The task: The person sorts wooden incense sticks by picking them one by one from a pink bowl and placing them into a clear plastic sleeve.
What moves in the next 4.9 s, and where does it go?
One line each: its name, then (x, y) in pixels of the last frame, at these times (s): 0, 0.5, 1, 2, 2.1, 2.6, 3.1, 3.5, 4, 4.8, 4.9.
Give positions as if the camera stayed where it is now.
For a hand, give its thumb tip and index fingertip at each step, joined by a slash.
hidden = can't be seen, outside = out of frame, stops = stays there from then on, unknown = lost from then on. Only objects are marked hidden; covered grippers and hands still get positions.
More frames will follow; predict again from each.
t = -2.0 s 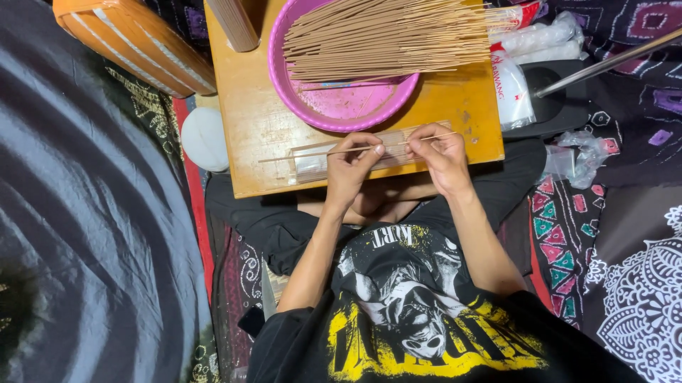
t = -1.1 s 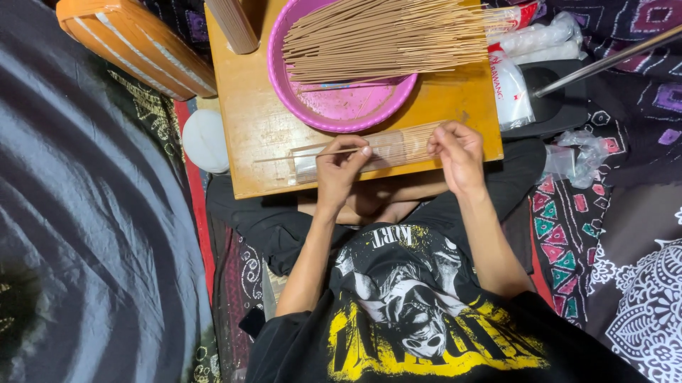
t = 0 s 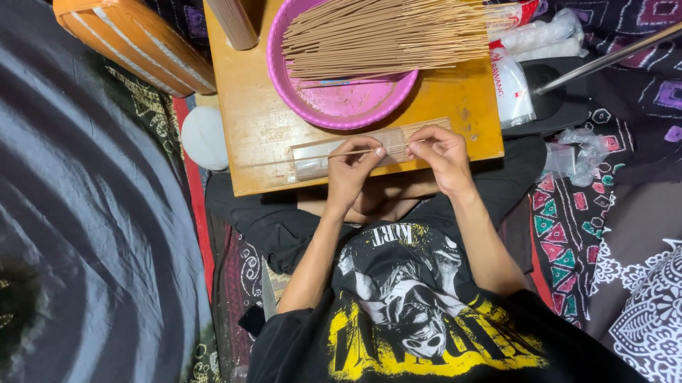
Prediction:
wooden incense stick: (337, 155) (381, 130) (363, 85) (378, 79) (381, 79) (371, 100) (395, 81) (368, 103) (404, 76) (369, 87) (367, 90)
left hand: (387, 153)/(381, 145) (318, 123)/(315, 120) (379, 112)/(377, 105) (399, 129)/(397, 127) (399, 135)/(395, 132) (370, 27)/(372, 38) (400, 114)/(398, 114) (371, 26)/(369, 36) (404, 126)/(402, 121) (399, 116)/(401, 107) (405, 122)/(401, 120)
right hand: (410, 143)/(410, 139) (463, 138)/(463, 133) (408, 169)/(403, 162) (401, 160)/(399, 157) (402, 162)/(400, 158) (383, 197)/(380, 201) (397, 167)/(396, 167) (378, 203)/(375, 204) (398, 154)/(396, 159) (416, 139)/(416, 131) (409, 137)/(406, 133)

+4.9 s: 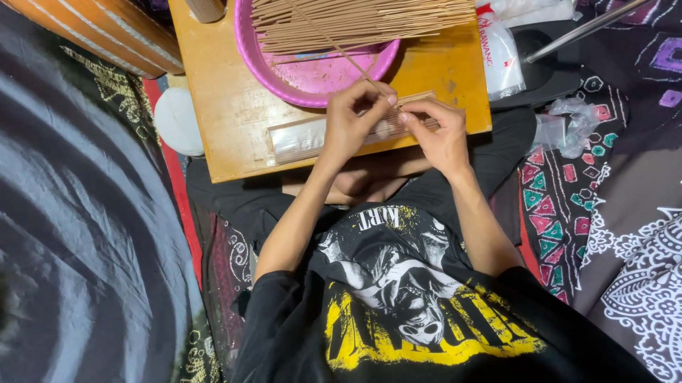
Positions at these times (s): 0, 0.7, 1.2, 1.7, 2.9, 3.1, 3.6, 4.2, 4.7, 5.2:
wooden incense stick: (355, 65) (338, 111) (359, 111) (445, 102) (495, 127) (484, 127) (469, 127) (464, 126) (448, 126) (433, 132)
left hand: (395, 100)/(392, 98) (383, 115)/(379, 107) (359, 115)/(356, 108) (348, 121)/(346, 116) (346, 147)/(341, 129) (347, 144)/(342, 129) (344, 141)/(342, 129) (345, 142)/(343, 130) (366, 156)/(368, 139) (363, 156)/(367, 140)
right hand: (401, 116)/(397, 111) (416, 117)/(416, 109) (436, 102)/(435, 98) (500, 98)/(496, 96) (559, 121)/(557, 123) (544, 121)/(542, 120) (527, 117)/(524, 117) (514, 115)/(512, 114) (522, 110)/(514, 102) (539, 114)/(541, 106)

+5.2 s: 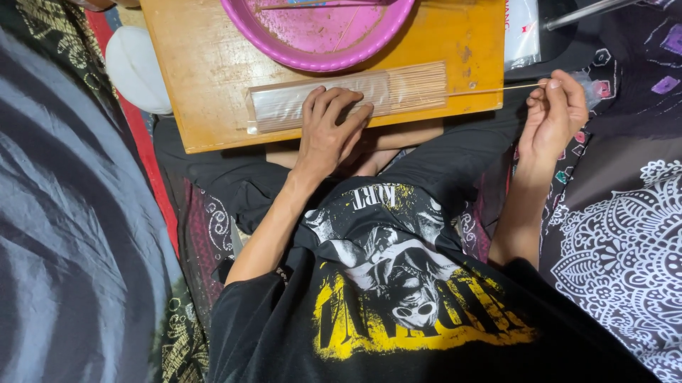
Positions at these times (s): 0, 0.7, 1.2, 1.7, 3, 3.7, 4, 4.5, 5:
wooden incense stick: (437, 96) (425, 100) (401, 103) (368, 109) hidden hidden hidden hidden hidden
left hand: (362, 123)/(369, 105) (362, 127)/(371, 107) (362, 126)/(370, 105) (364, 120)/(373, 106) (334, 146)/(317, 103) (306, 148)/(281, 101) (299, 148)/(279, 101) (306, 138)/(280, 100) (332, 119)/(304, 64)
right hand: (555, 83)/(559, 74) (521, 84)/(543, 74) (520, 83)/(516, 76) (460, 106)/(481, 84) (362, 156)/(357, 106) (336, 151)/(323, 101) (310, 150)/(292, 94) (367, 126)/(365, 91) (323, 115)/(321, 68)

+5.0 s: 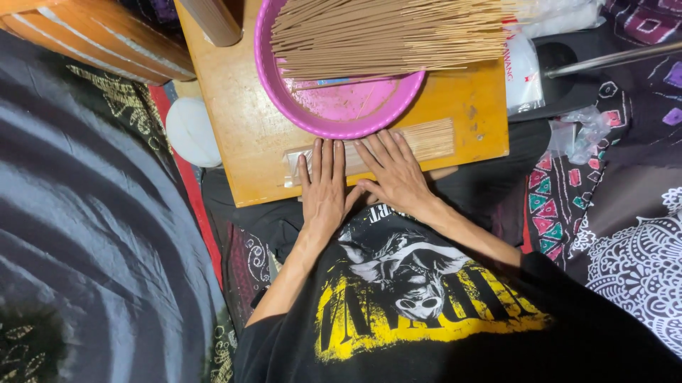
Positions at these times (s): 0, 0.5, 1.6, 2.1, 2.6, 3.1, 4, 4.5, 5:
wooden incense stick: hidden hidden hidden (339, 90) (360, 92) (348, 68) (383, 78) (385, 81) (447, 45)
left hand: (365, 183)/(340, 140) (366, 183)/(340, 141) (372, 120)/(370, 106) (370, 97)/(367, 90) (283, 66)/(284, 66) (383, 112)/(379, 107) (393, 96)/(388, 97) outside (379, 117)/(384, 117)
right hand: (357, 180)/(355, 144) (465, 129)/(458, 117) (400, 70)/(400, 69) (384, 105)/(377, 102) (419, 114)/(417, 111) (390, 129)/(386, 125) (393, 138)/(394, 133) (393, 146)/(393, 140) (386, 99)/(385, 89)

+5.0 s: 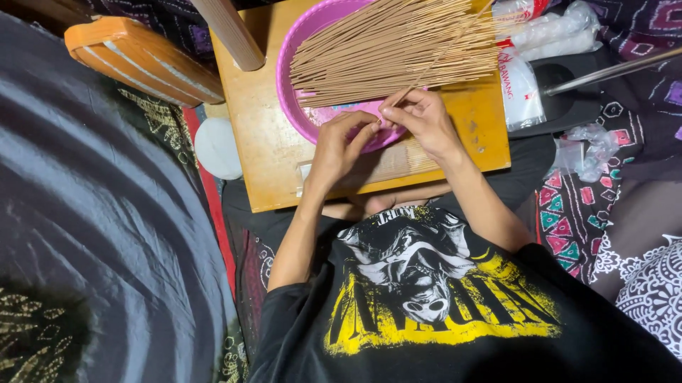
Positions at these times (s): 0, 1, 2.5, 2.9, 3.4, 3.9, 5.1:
wooden incense stick: (435, 64) (387, 91) (412, 108) (406, 90) (433, 88) (432, 93) (428, 76)
left hand: (377, 127)/(381, 128) (324, 131)/(321, 126) (337, 136)/(337, 135) (329, 141)/(330, 134) (369, 140)/(369, 137) (364, 145)/(364, 142) (375, 147)/(379, 145)
right hand: (384, 113)/(383, 105) (507, 61)/(445, 53) (412, 109)/(412, 102) (503, 68)/(499, 54) (392, 126)/(388, 114) (486, 67)/(472, 60) (391, 128)/(389, 118)

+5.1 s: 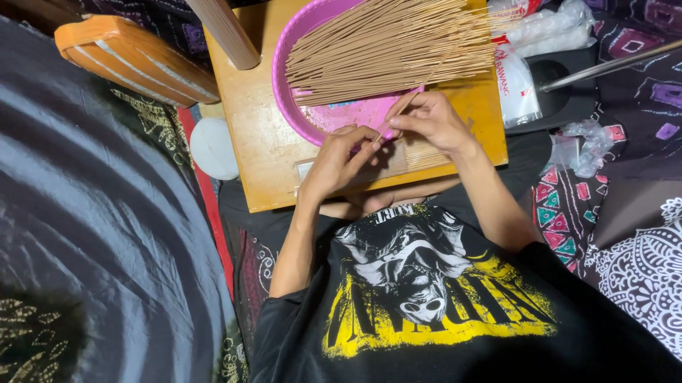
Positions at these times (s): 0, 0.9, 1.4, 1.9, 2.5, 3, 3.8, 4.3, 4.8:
wooden incense stick: (429, 74) (389, 87) (368, 92) (391, 85) (370, 89) (396, 77) (395, 87) (363, 104) (370, 107)
left hand: (375, 146)/(380, 145) (390, 113)/(398, 111) (351, 28)/(358, 23) (356, 81)/(307, 26) (362, 55)/(355, 61) (402, 117)/(404, 93) (320, 50)/(309, 16) (373, 107)/(371, 106) (307, 74)/(309, 74)
right hand: (391, 127)/(390, 116) (393, 142)/(387, 142) (392, 171)/(388, 167) (406, 162)/(404, 154) (397, 165)/(395, 160) (417, 153)/(412, 153) (422, 162)/(419, 156) (417, 149)/(413, 144) (430, 136)/(423, 137)

